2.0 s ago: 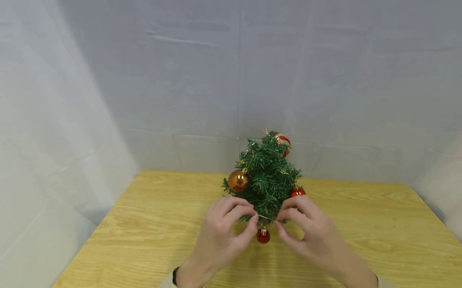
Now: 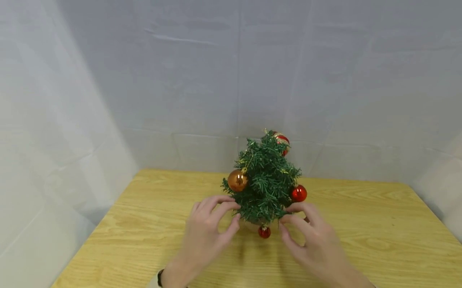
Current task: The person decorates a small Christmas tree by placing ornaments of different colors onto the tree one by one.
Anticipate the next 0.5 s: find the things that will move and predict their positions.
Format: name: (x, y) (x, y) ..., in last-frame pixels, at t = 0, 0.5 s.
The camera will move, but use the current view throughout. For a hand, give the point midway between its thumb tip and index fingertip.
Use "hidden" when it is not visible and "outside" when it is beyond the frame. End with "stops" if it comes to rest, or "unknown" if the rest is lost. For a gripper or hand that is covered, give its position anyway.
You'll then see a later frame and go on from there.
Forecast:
right hand: (274, 223) (298, 219)

